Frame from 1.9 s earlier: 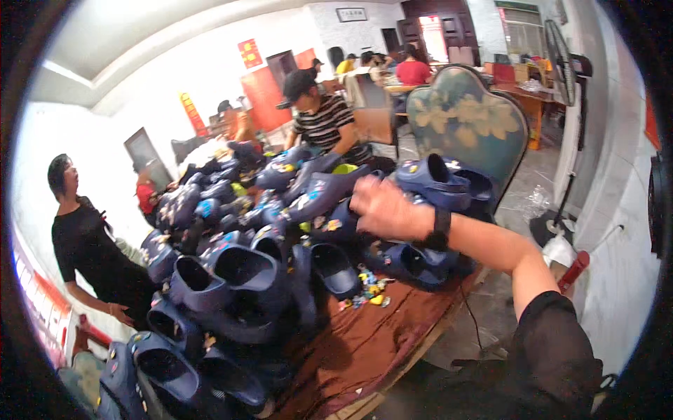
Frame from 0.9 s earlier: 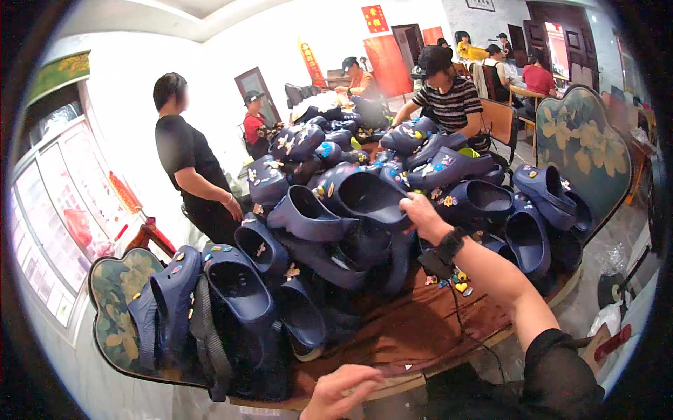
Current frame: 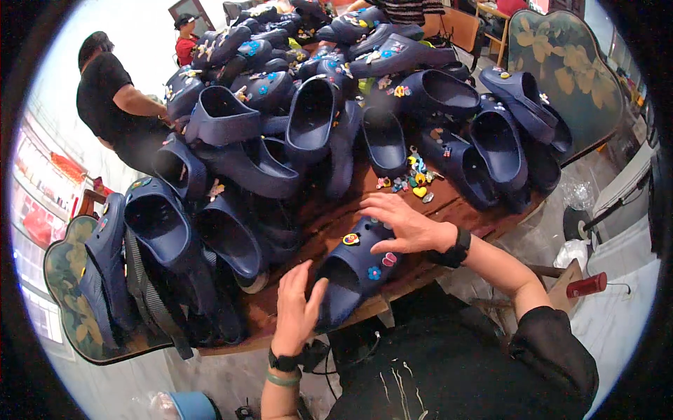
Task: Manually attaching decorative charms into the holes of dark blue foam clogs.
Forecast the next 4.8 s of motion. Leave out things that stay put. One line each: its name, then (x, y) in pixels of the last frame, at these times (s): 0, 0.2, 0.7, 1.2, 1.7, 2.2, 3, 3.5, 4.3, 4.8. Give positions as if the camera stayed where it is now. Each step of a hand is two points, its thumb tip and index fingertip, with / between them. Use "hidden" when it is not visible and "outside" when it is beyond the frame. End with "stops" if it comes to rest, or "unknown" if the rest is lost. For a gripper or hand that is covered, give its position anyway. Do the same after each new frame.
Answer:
dark blue foam clog: (352, 271) (351, 276) (353, 275) (353, 276) (358, 275) (353, 273) (392, 277) (392, 282) (393, 276) (389, 269)
round yellow and red charm: (350, 239) hidden hidden hidden hidden hidden hidden hidden (378, 257) hidden
left hand: (323, 284)/(309, 263) (380, 304)/(335, 264) (382, 296)/(343, 263) (383, 293)/(351, 261) (384, 301)/(346, 267) (372, 306)/(332, 272) (376, 286)/(358, 260) (381, 286)/(368, 258) (380, 287)/(367, 261) (373, 286)/(358, 263)
right hand: (374, 250)/(363, 215) (349, 257)/(340, 245) (339, 238)/(350, 236) (346, 250)/(348, 243) (345, 252)/(355, 244) (345, 257)/(344, 244) (365, 259)/(375, 244) (370, 262)/(378, 251) (383, 269)/(374, 259) (369, 265)/(361, 258)

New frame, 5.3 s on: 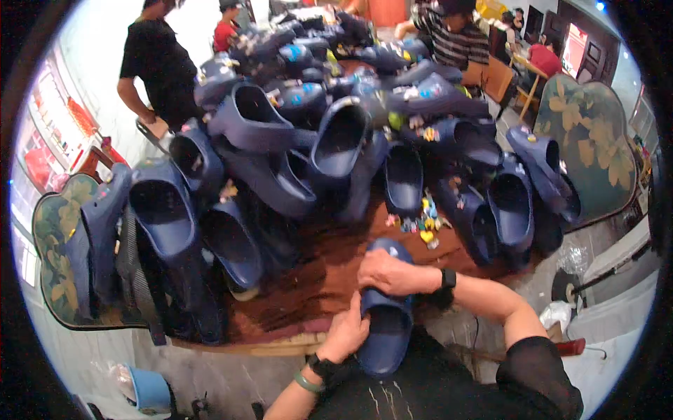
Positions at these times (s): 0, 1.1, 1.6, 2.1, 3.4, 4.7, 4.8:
right hand: (363, 286)/(364, 286) (403, 228)/(412, 228) (366, 256)/(360, 243) (374, 241)/(376, 236) (399, 237)/(399, 230) (393, 277)/(402, 261) (396, 276)/(402, 260)

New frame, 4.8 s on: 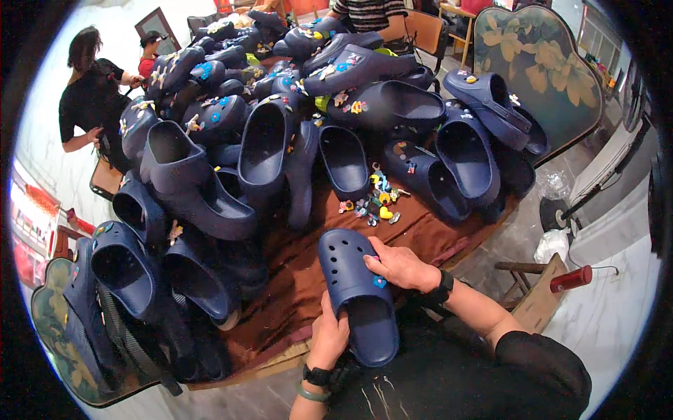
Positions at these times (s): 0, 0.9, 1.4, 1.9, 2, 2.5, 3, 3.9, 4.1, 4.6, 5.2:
pink flip-flop charm: (374, 258) (368, 228) hidden hidden hidden hidden hidden hidden hidden (356, 216) hidden
blue flower charm: (380, 281) (375, 275) (384, 280) hidden hidden hidden (395, 269) (381, 216) hidden hidden hidden
right hand: (366, 261)/(369, 242) (384, 222)/(380, 214) (383, 289)/(380, 282) (376, 274)/(381, 269) (378, 277)/(382, 272) (379, 277)/(385, 270) (398, 265)/(400, 257) (383, 225)/(381, 217) (382, 217)/(377, 208) (362, 222)/(358, 217) (345, 289)/(334, 282)

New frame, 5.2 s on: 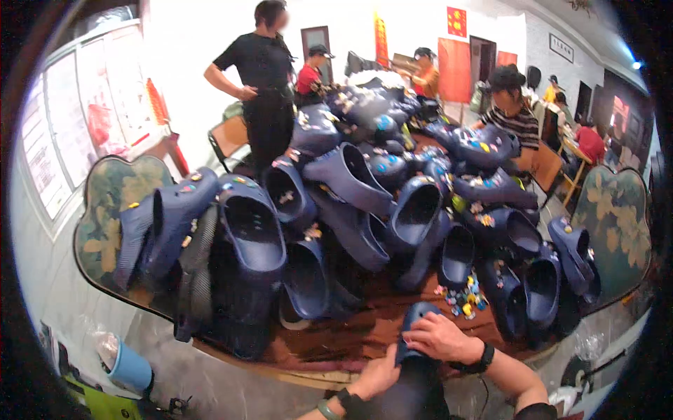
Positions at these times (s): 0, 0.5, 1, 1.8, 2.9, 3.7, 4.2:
left hand: (399, 366)/(393, 346) (403, 358)/(397, 339) (390, 351)/(409, 333) (388, 369)/(394, 333) (398, 368)/(398, 332) (392, 367)/(395, 331) (393, 371)/(397, 334)
right hand: (410, 347)/(405, 338) (412, 344)/(407, 336) (458, 310)/(458, 308) (457, 312)/(455, 308) (421, 328)/(420, 322) stops

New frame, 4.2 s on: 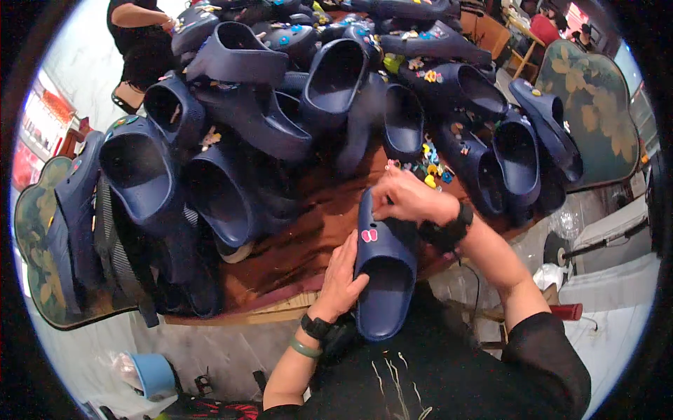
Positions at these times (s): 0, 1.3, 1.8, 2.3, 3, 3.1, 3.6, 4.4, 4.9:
pink and white figure charm: hidden (387, 166) (394, 174) (387, 201) (385, 201) (386, 202) (389, 199) (388, 197) (386, 204)
yellow square charm: hidden hidden hidden hidden hidden hidden (413, 207) (400, 211) (398, 215)
right hand: (378, 217)/(383, 207) (393, 173)/(392, 167) (400, 180)/(394, 174) (392, 208)/(391, 199) (398, 221)/(390, 207) (398, 220)/(388, 207) (415, 202)/(409, 202) (401, 208)/(400, 208) (403, 225)/(401, 213)

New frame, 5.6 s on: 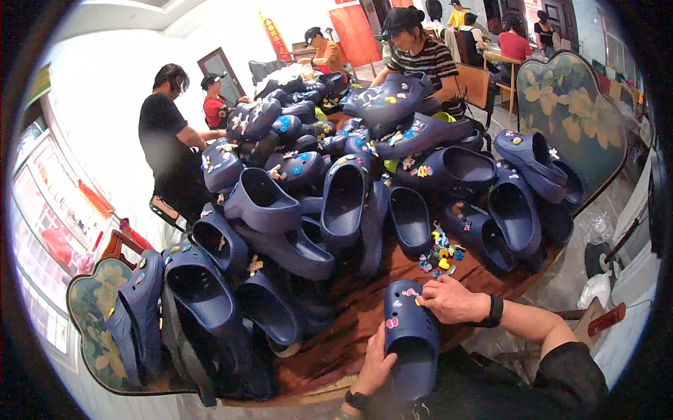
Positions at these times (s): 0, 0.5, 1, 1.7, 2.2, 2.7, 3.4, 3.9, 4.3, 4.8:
dark blue foam clog: (410, 338) (389, 332) (389, 331) (389, 333) (388, 333) (390, 331) (387, 326) (393, 334) (394, 333) (395, 339)
pink flip-flop charm: (392, 322) (363, 317) (366, 318) (365, 318) (365, 317) (366, 315) (364, 310) (372, 317) stops
small pale heart charm: (396, 303) (368, 298) (370, 298) (368, 299) (370, 297) (372, 295) (370, 289) (376, 298) stops
pink and white figure charm: (409, 293) (380, 286) (383, 284) (380, 285) (383, 284) (385, 282) (383, 276) (388, 286) stops
yellow square charm: (419, 301) (391, 292) (393, 292) (392, 293) (395, 292) (396, 290) (395, 284) (401, 294) (401, 292) (402, 298)
yellow heart charm: (444, 264) (444, 264) (432, 263) (401, 321) (423, 315) (423, 315) (405, 316) (409, 320) (409, 317) (408, 325)
left hand: (395, 355)/(382, 322) (382, 348)/(354, 320) (416, 378)/(379, 333) (374, 342)/(360, 316) (378, 349)/(363, 315) (377, 344)/(362, 315) (377, 344)/(361, 311) (382, 348)/(367, 319) stops
right hand: (431, 307)/(419, 302) (462, 271)/(460, 267) (434, 271)/(432, 264) (419, 333)/(403, 322) (428, 295)/(420, 291) (436, 293)/(434, 287) (407, 316)/(407, 317) (408, 324)/(410, 320) (414, 326)/(409, 316) (426, 338)/(407, 325)

